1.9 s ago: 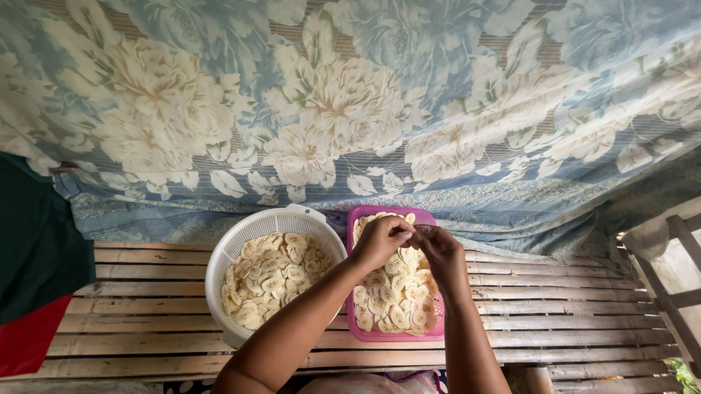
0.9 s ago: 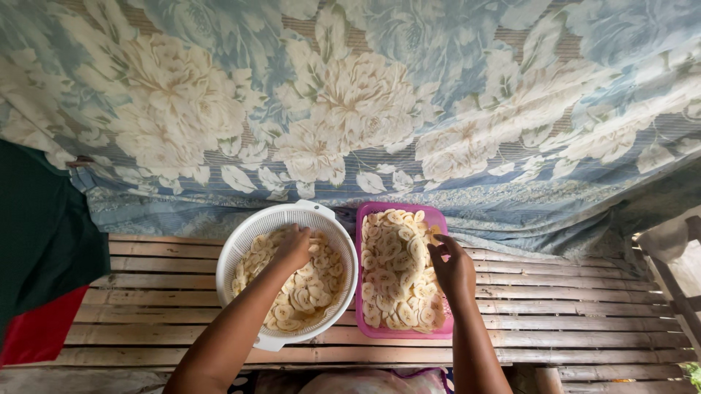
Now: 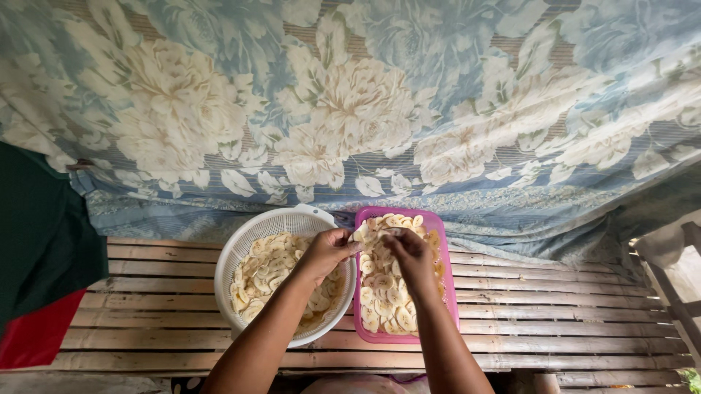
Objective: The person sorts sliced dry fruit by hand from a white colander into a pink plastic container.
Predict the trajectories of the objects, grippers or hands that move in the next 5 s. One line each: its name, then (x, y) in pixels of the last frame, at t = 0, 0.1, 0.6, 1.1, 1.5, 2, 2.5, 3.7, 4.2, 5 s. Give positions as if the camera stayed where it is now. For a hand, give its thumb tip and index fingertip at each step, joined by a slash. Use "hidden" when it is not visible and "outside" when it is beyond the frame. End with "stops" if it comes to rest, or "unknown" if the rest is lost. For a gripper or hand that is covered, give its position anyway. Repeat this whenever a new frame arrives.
small stack of banana slices: (359, 234) (366, 231) (391, 231) (409, 238) (415, 241) (417, 246) hidden hidden hidden hidden
left hand: (361, 246)/(363, 242) (364, 243)/(366, 243) (387, 243)/(388, 241) (409, 253)/(408, 245) (412, 253)/(410, 246) (417, 258)/(414, 249) (263, 244)/(256, 245) (292, 272)/(301, 258) (290, 264)/(299, 253) (319, 293)/(318, 265)
right hand: (387, 238)/(384, 236) (410, 236)/(403, 236) (412, 245)/(410, 241) (417, 249)/(419, 244) (426, 250)/(426, 244) (429, 250)/(428, 240) (439, 242)/(435, 240) (428, 247)/(425, 242) stops

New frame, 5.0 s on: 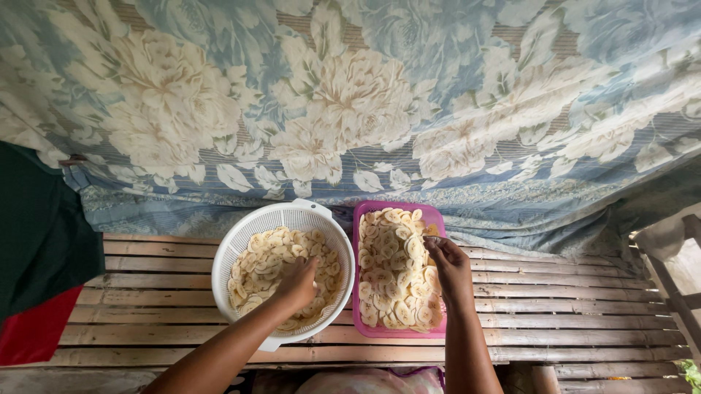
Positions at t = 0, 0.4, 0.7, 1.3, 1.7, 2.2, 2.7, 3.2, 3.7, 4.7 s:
handful of banana slices: hidden (313, 296) (298, 285) (322, 245) (316, 234) (332, 228) (347, 227) (366, 235) (378, 240) (386, 246)
left hand: (316, 290)/(314, 261) (314, 312)/(317, 290) (302, 280)/(304, 274) (303, 228)/(313, 221) (292, 225)/(313, 211) (331, 236)/(328, 206) (344, 237)/(344, 203) (361, 245)/(368, 219) (373, 249)/(381, 226) (378, 255)/(387, 231)
right hand: (429, 243)/(425, 239) (429, 245)/(426, 240) (421, 248)/(417, 244) (333, 241)/(328, 235) (333, 235)/(335, 221) (363, 230)/(360, 218) (401, 228)/(399, 224) (383, 222)/(384, 220) (400, 211)/(401, 212) (422, 216)/(424, 199)

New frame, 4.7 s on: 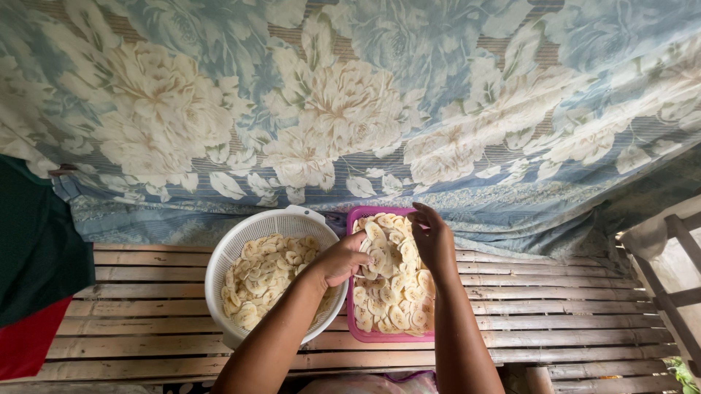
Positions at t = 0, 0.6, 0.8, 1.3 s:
handful of banana slices: (378, 251) (383, 252) (372, 232) (367, 221)
left hand: (370, 259)/(379, 235) (375, 259)/(391, 235) (362, 236)/(376, 213) (348, 211)/(368, 205)
right hand: (413, 220)/(415, 204) (414, 218)/(415, 212) (416, 228)/(416, 217) (362, 241)/(359, 229)

